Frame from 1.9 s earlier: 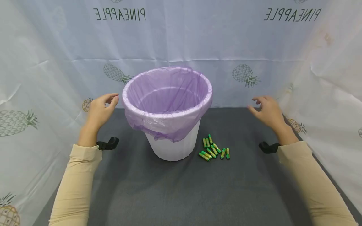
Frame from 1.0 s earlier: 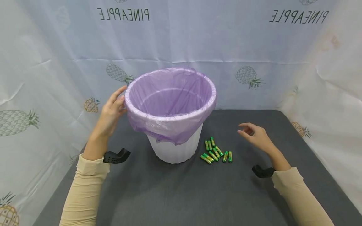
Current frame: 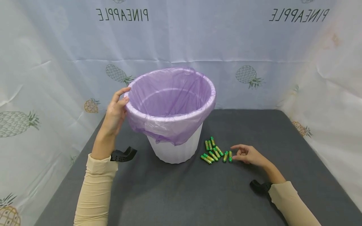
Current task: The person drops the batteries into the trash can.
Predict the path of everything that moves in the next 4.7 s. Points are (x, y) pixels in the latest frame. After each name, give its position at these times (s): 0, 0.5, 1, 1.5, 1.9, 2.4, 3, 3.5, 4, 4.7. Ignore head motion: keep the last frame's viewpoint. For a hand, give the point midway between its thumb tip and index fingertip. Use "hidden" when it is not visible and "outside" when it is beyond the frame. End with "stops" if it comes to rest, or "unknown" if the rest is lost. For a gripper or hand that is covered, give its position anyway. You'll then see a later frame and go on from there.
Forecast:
green and yellow battery: (230, 156) (230, 156) (230, 157) (230, 153) (231, 145) (229, 136) (228, 122) (228, 114) (227, 104) (217, 91)
left hand: (126, 92) (124, 91) (124, 97) (125, 99) (124, 100) (124, 100) (124, 101) (124, 101) (123, 101) (126, 104)
right hand: (234, 154) (232, 157) (232, 159) (232, 155) (233, 148) (231, 138) (230, 124) (229, 116) (228, 105) (219, 92)

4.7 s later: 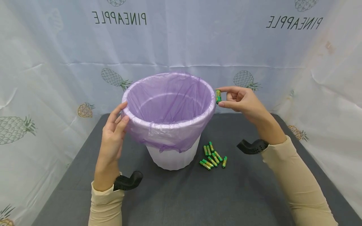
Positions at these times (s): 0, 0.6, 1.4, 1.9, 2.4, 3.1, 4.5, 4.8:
green and yellow battery: (218, 97) (210, 96) hidden hidden hidden hidden hidden hidden
right hand: (220, 97) (211, 97) (218, 99) (228, 109) (227, 128) (228, 142) (228, 163) (227, 164)

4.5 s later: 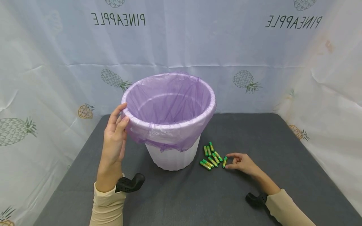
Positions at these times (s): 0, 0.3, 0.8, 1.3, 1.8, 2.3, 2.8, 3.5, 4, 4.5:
green and yellow battery: (225, 163) (225, 163) (225, 162) (225, 162) (225, 158) (227, 149) (227, 143) (228, 132) (228, 125) (227, 116)
right hand: (228, 163) (227, 164) (226, 164) (225, 164) (226, 159) (229, 150) (229, 144) (230, 133) (230, 126) (229, 118)

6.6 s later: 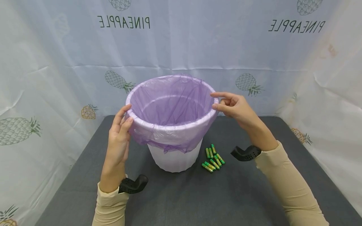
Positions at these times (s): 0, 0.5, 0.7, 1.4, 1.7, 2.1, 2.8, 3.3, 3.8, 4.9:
right hand: (213, 101) (225, 108) (226, 114) (226, 129) (226, 136) (226, 145) (224, 155) (223, 157) (222, 159) (221, 160)

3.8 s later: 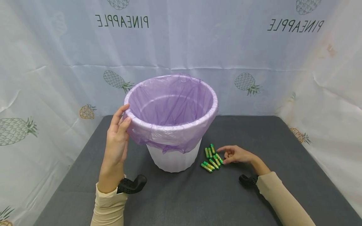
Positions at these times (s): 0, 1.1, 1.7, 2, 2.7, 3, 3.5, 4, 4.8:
green and yellow battery: (219, 158) (219, 159) (220, 158) (221, 157) (223, 150) (223, 148) (223, 141) (224, 135) (225, 125)
right hand: (221, 159) (220, 160) (222, 159) (223, 158) (225, 152) (225, 149) (226, 143) (226, 137) (228, 127)

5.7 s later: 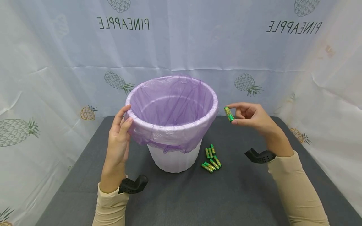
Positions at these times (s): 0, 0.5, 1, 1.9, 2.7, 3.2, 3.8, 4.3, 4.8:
green and yellow battery: (229, 114) (230, 107) (227, 103) (214, 99) hidden hidden hidden hidden hidden
right hand: (231, 115) (232, 108) (230, 104) (216, 100) (219, 100) (222, 120) (222, 131) (217, 138) (216, 145)

